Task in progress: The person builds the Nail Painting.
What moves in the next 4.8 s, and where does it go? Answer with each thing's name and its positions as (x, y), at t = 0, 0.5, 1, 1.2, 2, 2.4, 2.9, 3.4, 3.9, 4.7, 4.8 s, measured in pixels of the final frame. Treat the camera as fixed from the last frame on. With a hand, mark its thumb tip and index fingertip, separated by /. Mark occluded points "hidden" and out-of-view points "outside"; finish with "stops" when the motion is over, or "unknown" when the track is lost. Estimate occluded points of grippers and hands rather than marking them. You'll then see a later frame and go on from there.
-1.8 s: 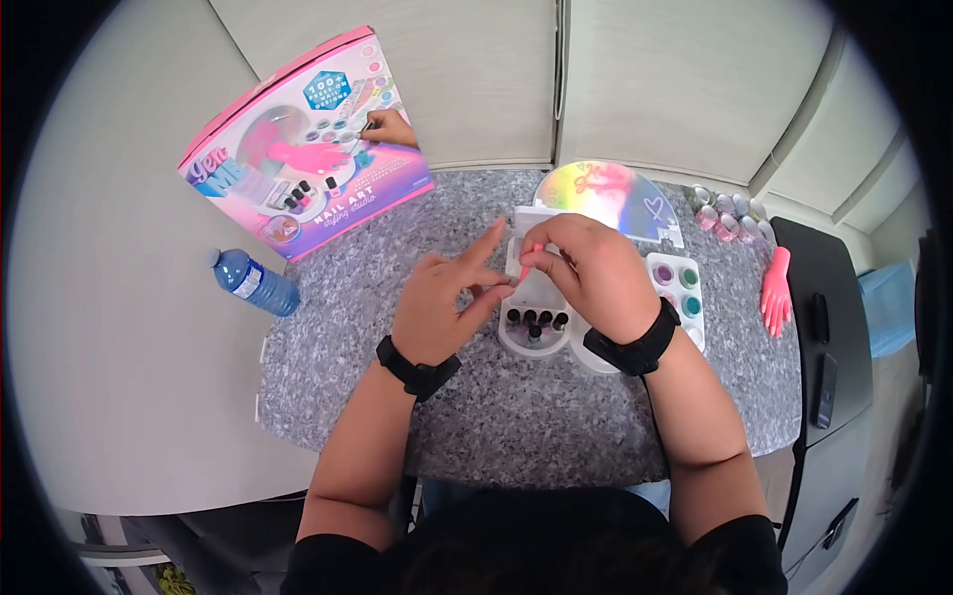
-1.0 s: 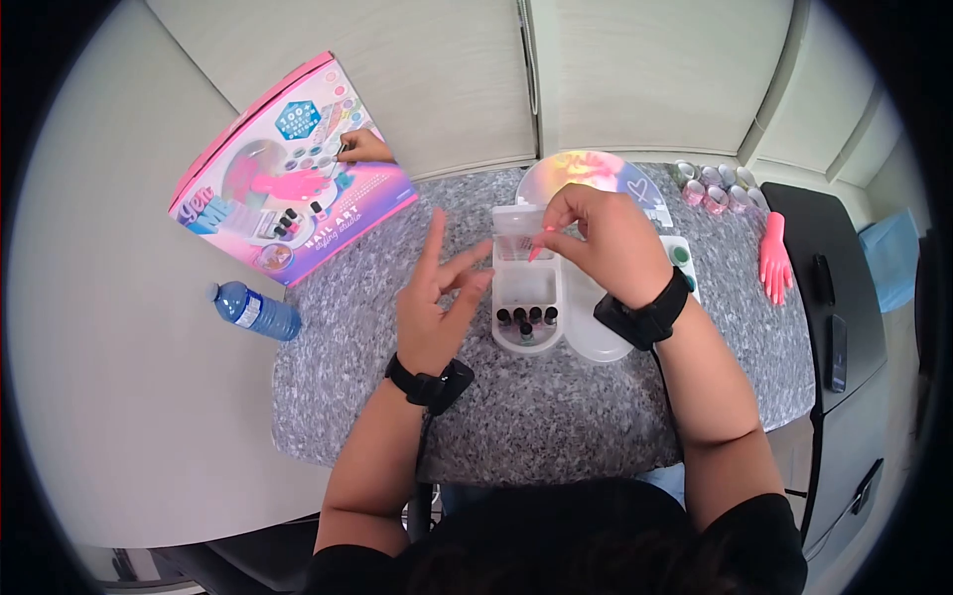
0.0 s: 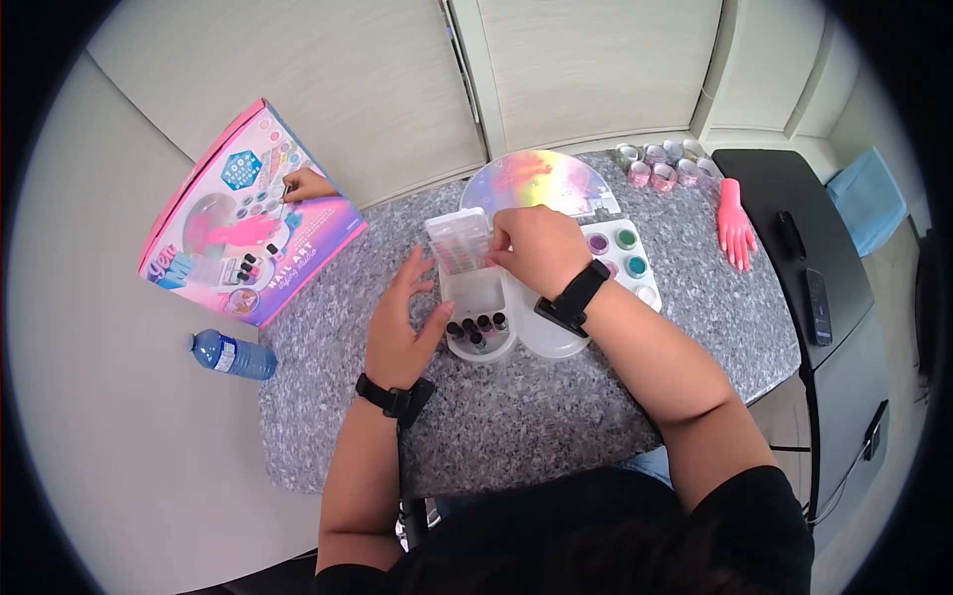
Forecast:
small pink nail tool: (490, 260) (465, 265) stops
green nail foil roll: (628, 155) (628, 155) (628, 155) (625, 155) (535, 406) (533, 429) (533, 429) (533, 429) (528, 415) (523, 399) (529, 394)
pale purple patterned foil roll: (654, 155) hidden hidden hidden (564, 364) (555, 366) (539, 437) (534, 426) (522, 399) (514, 393) (519, 386)
left hand: (450, 301)/(416, 243) (448, 310)/(429, 255) (443, 320)/(446, 291) (436, 318)/(437, 290) (498, 348)/(502, 332) (527, 381)/(540, 360) (524, 414)/(536, 412) (512, 426)/(492, 409) (511, 428)/(501, 390) (534, 419)/(519, 368) (531, 415)/(517, 361)
right hand: (492, 254)/(503, 246) (585, 157)/(588, 147) (647, 151)/(638, 150) (643, 152)/(638, 150) (573, 397)/(561, 388) (574, 373)/(568, 360) (549, 444)/(546, 430) (564, 430)/(567, 415) (551, 437)/(554, 424) (563, 408)/(539, 391) (596, 348)/(583, 312)

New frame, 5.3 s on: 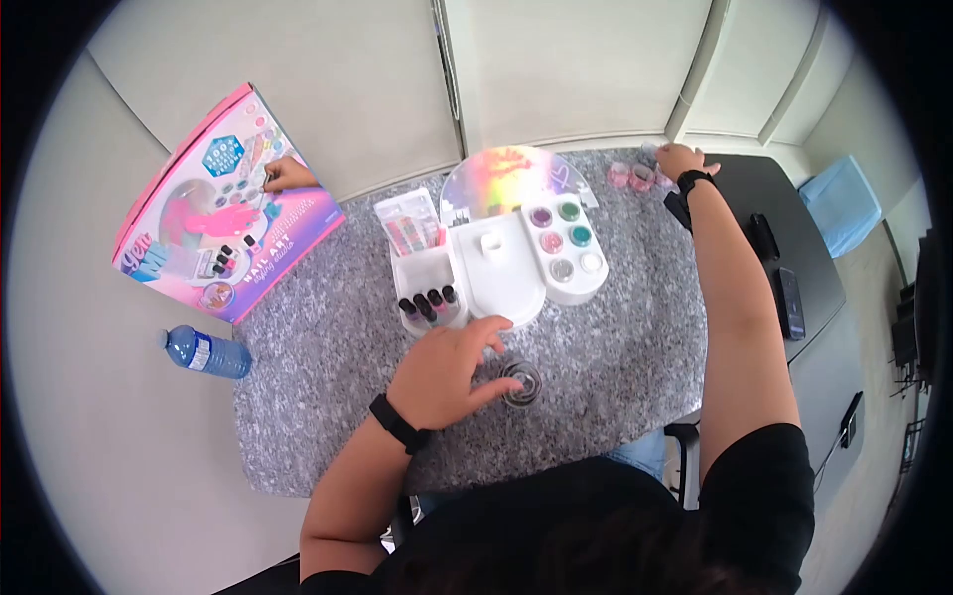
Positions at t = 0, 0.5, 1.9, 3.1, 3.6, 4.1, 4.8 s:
pale blue nail foil roll: (621, 203) (587, 235) (514, 405) hidden hidden hidden hidden
yellow patterned foil roll: (641, 186) (607, 202) (589, 349) (592, 345) (523, 396) (525, 402) (511, 381)
left hand: (515, 387)/(502, 321) (508, 370)/(502, 310) (481, 400)/(470, 380) (512, 420)/(512, 384) (505, 401)/(498, 382) (492, 394)/(489, 383) (466, 376)/(472, 369)
right hand: (656, 149)/(661, 147) (636, 229)/(612, 217) (564, 403)/(551, 392) (594, 362)/(602, 346) (542, 410)/(547, 392) (560, 407)/(550, 394) (551, 402)/(542, 390)

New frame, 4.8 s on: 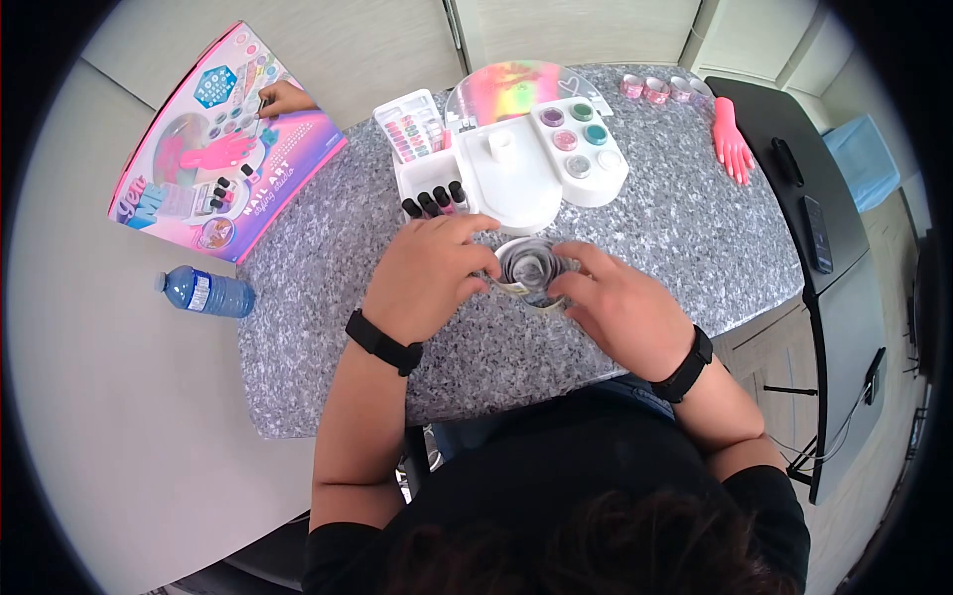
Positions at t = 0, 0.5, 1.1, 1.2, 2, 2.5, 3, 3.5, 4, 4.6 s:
yellow patterned foil roll: (529, 283) (522, 284) (533, 280) (534, 279) (422, 172) (408, 175) stops
pink nail foil roll: (631, 86) (631, 86) (631, 86) (631, 86) (631, 86) (631, 86) (632, 94) (533, 269) (532, 275) (529, 279)
pink nail foil roll: (655, 91) (655, 91) (655, 91) (655, 91) (655, 91) (655, 91) (638, 127) (611, 179) (571, 250) (524, 296)
left hand: (479, 281)/(485, 272) (489, 308)/(498, 304) (522, 299)/(515, 280) (524, 296)/(516, 278) (359, 170)/(346, 154) (370, 172)/(358, 154) (400, 183)/(393, 164) (508, 249)/(512, 225) (534, 278)/(540, 245) (519, 306)/(494, 281)
right hand: (575, 308)/(565, 293) (563, 289)/(556, 271) (555, 298)/(548, 272) (556, 292)/(548, 268) (433, 169)/(410, 125) (517, 61)/(523, 36) (643, 93)/(638, 89) (563, 279)/(559, 273) (578, 272)/(573, 253) (543, 305)/(540, 285)

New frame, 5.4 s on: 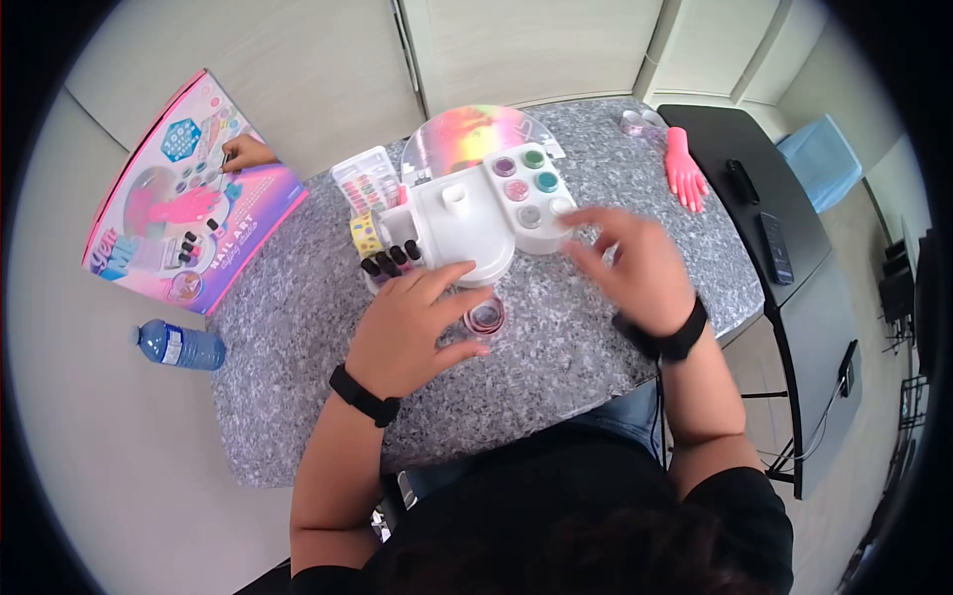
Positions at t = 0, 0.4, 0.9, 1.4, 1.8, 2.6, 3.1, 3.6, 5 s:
pink nail foil roll: (484, 315) (484, 315) (491, 327) (502, 341) (502, 341) (502, 341) (502, 341) (490, 324) (475, 337)
pink nail foil roll: (485, 329) (485, 329) (498, 339) (505, 360) hidden hidden hidden hidden hidden
pink and white foil roll: (633, 122) (632, 123) (609, 189) (527, 304) (490, 372) (495, 345) (499, 340) (491, 326) hidden
lavender nail foil roll: (652, 120) (638, 148) (611, 196) (567, 267) (564, 271) (564, 271) (564, 271) (564, 270) (476, 332)
left hand: (481, 350)/(481, 292) (486, 351)/(488, 292) (485, 348)/(484, 313) (495, 343)/(506, 297) (472, 352)/(478, 345) (461, 343)/(463, 340) (476, 370)/(469, 344) (483, 350)/(474, 326) (469, 315)/(449, 308)
right hand: (568, 248)/(569, 222) (633, 129)/(634, 112) (630, 189)/(626, 190) (560, 318)/(549, 311) (522, 383)/(520, 368) (526, 367)/(532, 351) (524, 372)/(527, 357) (572, 303)/(570, 277) (503, 368)/(505, 359)

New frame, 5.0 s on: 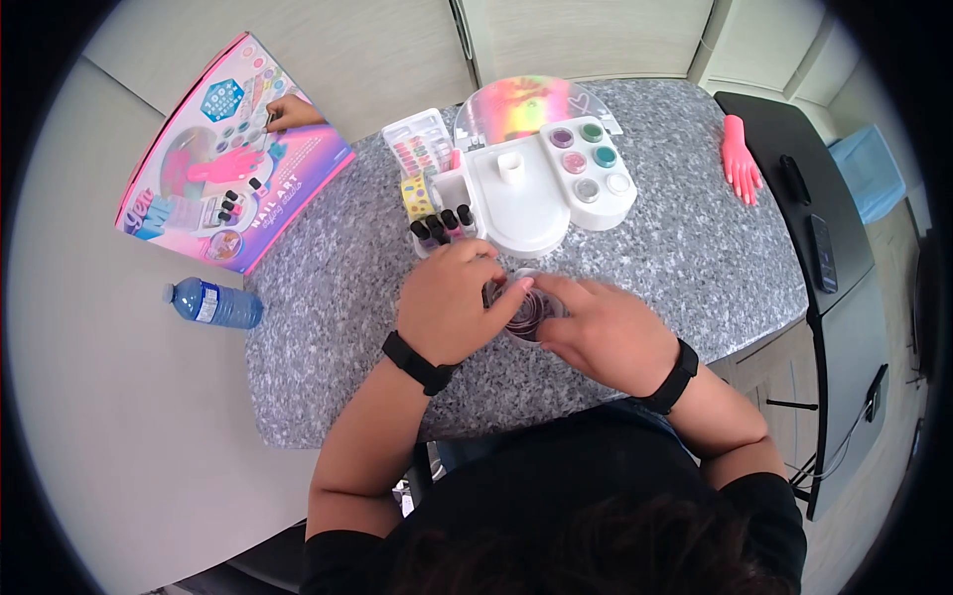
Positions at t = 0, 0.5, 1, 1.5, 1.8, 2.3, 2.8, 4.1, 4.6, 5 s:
pink practice hand: (739, 158) (739, 158) (739, 158) (739, 158) (739, 158) (739, 158) (739, 158) (686, 139) (561, 175) (555, 172)
pink nail foil roll: (524, 309) (509, 305) (503, 304) (489, 287) hidden hidden hidden hidden hidden hidden
lavender nail foil roll: (524, 305) (509, 301) (504, 304) (494, 292) (468, 208) (450, 190) (494, 211) stops
left hand: (518, 287)/(499, 278) (487, 285)/(482, 267) (474, 286)/(465, 265) (482, 277)/(477, 251) (430, 215)/(422, 191) (404, 221)/(386, 185) (432, 243)/(409, 188) (428, 180)/(433, 175) stops
right hand: (549, 344)/(552, 335) (549, 343)/(540, 321) (536, 330)/(509, 278) (511, 303)/(489, 247) (494, 209)/(475, 153) (481, 183)/(462, 155) (602, 137)/(592, 91) (701, 155)/(679, 108) (553, 220)/(567, 156) (540, 234)/(554, 160)

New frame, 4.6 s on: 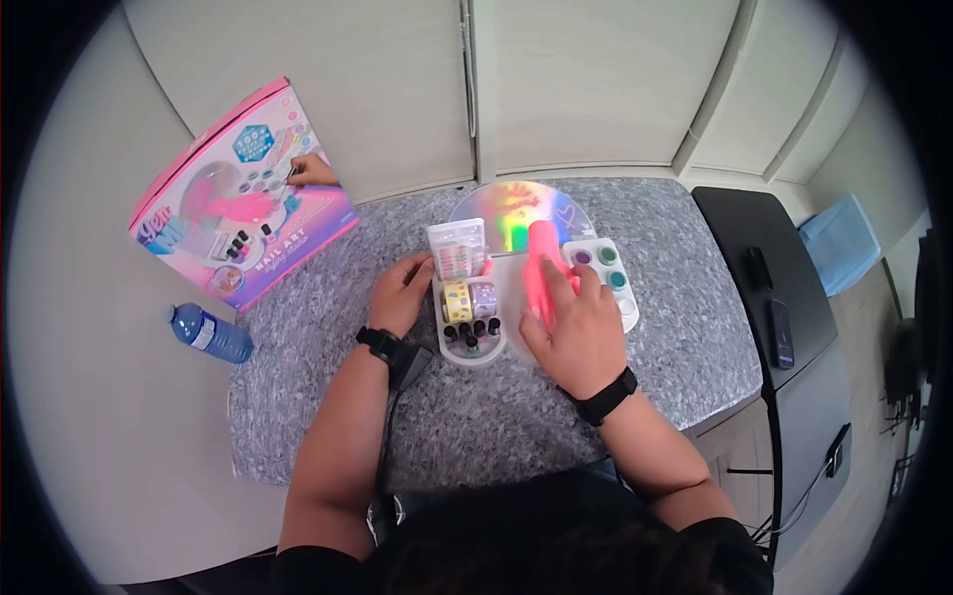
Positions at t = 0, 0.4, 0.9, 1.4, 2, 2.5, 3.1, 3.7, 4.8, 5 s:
pink practice hand: (543, 274) (539, 270) (535, 275) (546, 295) stops
holographic semicircular backdrop: (521, 213) (521, 213) (521, 213) (521, 213) (536, 212) (535, 198) (532, 226) (528, 231) (515, 169) (515, 169)
white nail station tray: (524, 302) (524, 302) (524, 302) (524, 302) (524, 302) (524, 302) (524, 302) (540, 324) (527, 255) (522, 251)
left hand: (430, 259)/(433, 256) (430, 259)/(433, 255) (429, 259)/(432, 256) (414, 258)/(424, 250) (379, 244)/(422, 241) (385, 241)/(421, 231) (426, 262)/(430, 243) (418, 265)/(428, 252) (399, 238)/(407, 227) (402, 244)/(404, 225)
right hand: (532, 312)/(550, 258) (519, 323)/(539, 261) (517, 332)/(536, 274) (640, 188)/(623, 188) (616, 212)/(597, 214) (602, 228)/(588, 222) (604, 233)/(591, 235) (601, 237)/(590, 241) (630, 211)/(599, 217) (629, 210)/(596, 218)

